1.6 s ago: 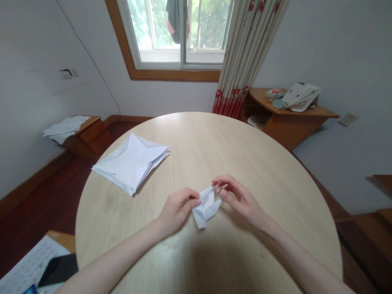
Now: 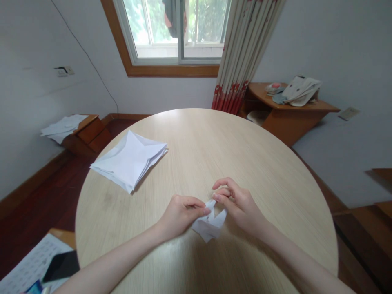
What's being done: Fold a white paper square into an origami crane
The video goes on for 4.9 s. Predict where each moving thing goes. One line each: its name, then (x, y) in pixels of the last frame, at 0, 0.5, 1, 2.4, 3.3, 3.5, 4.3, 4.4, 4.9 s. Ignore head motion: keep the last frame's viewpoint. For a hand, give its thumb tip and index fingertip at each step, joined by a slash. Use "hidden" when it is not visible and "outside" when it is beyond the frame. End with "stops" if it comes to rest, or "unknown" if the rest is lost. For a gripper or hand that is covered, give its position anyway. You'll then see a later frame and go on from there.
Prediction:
white origami crane: (210, 222) (204, 194) (210, 205) (209, 206) (208, 210) (208, 211) (210, 207) (210, 207) (212, 204)
left hand: (210, 211)/(209, 215) (197, 192)/(197, 193) (201, 199)/(202, 201) (197, 203)/(201, 196) (195, 201)/(197, 206) (194, 202)/(194, 209) (200, 207)/(202, 204) (201, 208)/(201, 204) (197, 197)/(197, 202)
right hand: (215, 193)/(213, 191) (207, 196)/(209, 183) (204, 203)/(213, 207) (201, 209)/(208, 213) (200, 209)/(208, 216) (200, 208)/(204, 213) (202, 202)/(205, 206) (203, 202)/(205, 205) (206, 198)/(208, 203)

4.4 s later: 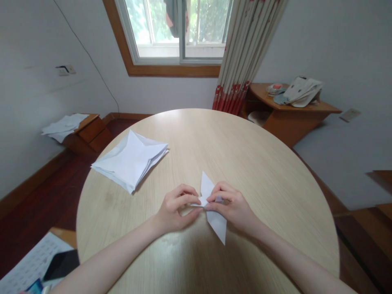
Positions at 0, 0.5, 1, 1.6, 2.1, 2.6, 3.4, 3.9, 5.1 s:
white origami crane: (211, 207) (213, 205) (214, 206) (216, 207) (211, 204) (212, 196) (219, 179) (243, 167) (272, 163)
left hand: (202, 208)/(202, 205) (198, 198)/(198, 202) (203, 205)/(203, 209) (203, 208)/(203, 210) (194, 195)/(197, 200) (197, 194)/(191, 201) (198, 186)/(197, 192) (220, 169)/(218, 178) (249, 162)/(242, 159)
right hand: (203, 203)/(206, 206) (207, 199)/(209, 204) (206, 201)/(207, 203) (208, 196)/(212, 204) (237, 176)/(224, 173) (218, 178)/(219, 181) (236, 167)/(237, 177) (261, 159)/(257, 167) (290, 160)/(284, 169)

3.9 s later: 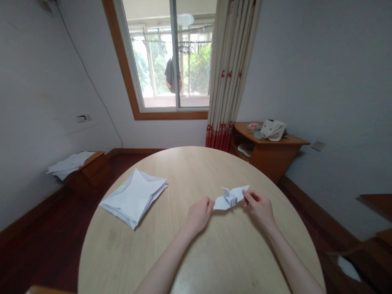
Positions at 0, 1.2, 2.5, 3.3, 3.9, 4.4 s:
white origami crane: (231, 198) (256, 194) (252, 194) (258, 195) (264, 192) (263, 192)
left hand: (212, 201)/(212, 210) (237, 194)/(231, 191) (232, 194)/(231, 191) (246, 209)/(250, 206) (246, 195)/(251, 192) (245, 198)/(251, 191)
right hand: (243, 191)/(242, 198) (269, 190)/(269, 199) unknown

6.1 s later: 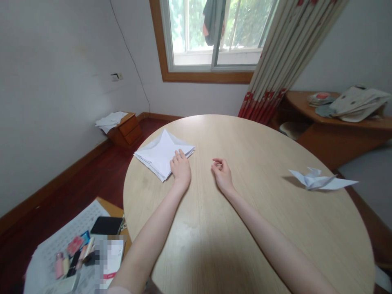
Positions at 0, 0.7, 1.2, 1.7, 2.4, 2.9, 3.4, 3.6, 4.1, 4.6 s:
white paper square: (164, 152) (160, 150) (185, 128) (216, 185) (216, 188) (222, 191) (222, 192) (223, 192) (232, 188) (232, 190)
left hand: (182, 159)/(180, 150) (171, 148)/(172, 147) (192, 139)/(201, 135) (230, 214)/(229, 205) (215, 204)/(214, 181) (213, 196)/(211, 177) (212, 194)/(213, 178) (207, 189)/(209, 176) (202, 197)/(211, 190) (210, 216)/(213, 193)
right hand: (213, 165)/(213, 161) (213, 164)/(213, 162) (220, 167)/(219, 165) (254, 176)/(250, 170) (225, 199)/(221, 180) (230, 210)/(230, 188) (232, 213)/(222, 192) (227, 220)/(222, 191) (228, 218)/(222, 192) (236, 254)/(224, 195)

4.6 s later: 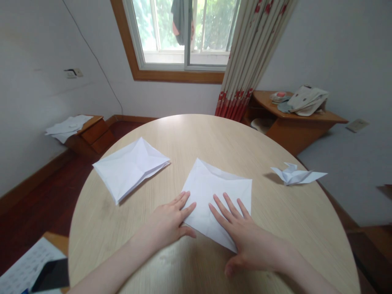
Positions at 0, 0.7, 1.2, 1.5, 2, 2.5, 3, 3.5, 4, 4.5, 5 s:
white paper square: (215, 202) (212, 200) (211, 202) (212, 199) (205, 196) (203, 197) (201, 200) (197, 215) (204, 226) (200, 241) (202, 242)
left hand: (194, 235)/(195, 205) (181, 232)/(200, 211) (198, 217)/(199, 218) (191, 199)/(191, 204) (187, 193)/(179, 200) (182, 194)/(173, 179) (186, 203)/(198, 194) (191, 208)/(187, 193) (195, 212)/(194, 211) (202, 223)/(198, 228) (203, 221)/(197, 227)
right hand: (227, 278)/(208, 205) (244, 236)/(209, 207) (244, 236)/(220, 215) (270, 206)/(228, 204) (224, 193)/(224, 192) (222, 191)/(232, 178) (225, 204)/(204, 191) (213, 205)/(210, 181) (222, 198)/(225, 209) (219, 208)/(227, 216) (221, 202)/(223, 209)

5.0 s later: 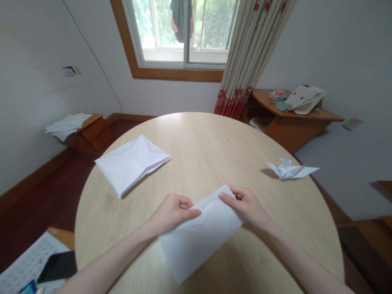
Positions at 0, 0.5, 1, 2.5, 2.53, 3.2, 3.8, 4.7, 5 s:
white paper square: (201, 231) (200, 214) (199, 203) (199, 190) stops
left hand: (202, 213)/(196, 218) (191, 196)/(191, 200) (194, 189)/(194, 189) (196, 198)/(193, 182) (196, 199)/(193, 181) (193, 203)/(190, 179) (181, 204)/(185, 178) (166, 205)/(174, 175) (164, 205)/(176, 177)
right hand: (219, 194)/(220, 202) (217, 189)/(224, 200) (219, 183)/(222, 188) (205, 202)/(203, 178) (205, 202)/(203, 178) (214, 201)/(208, 179) (226, 199)/(216, 179) (240, 199)/(226, 178) (235, 186)/(227, 171)

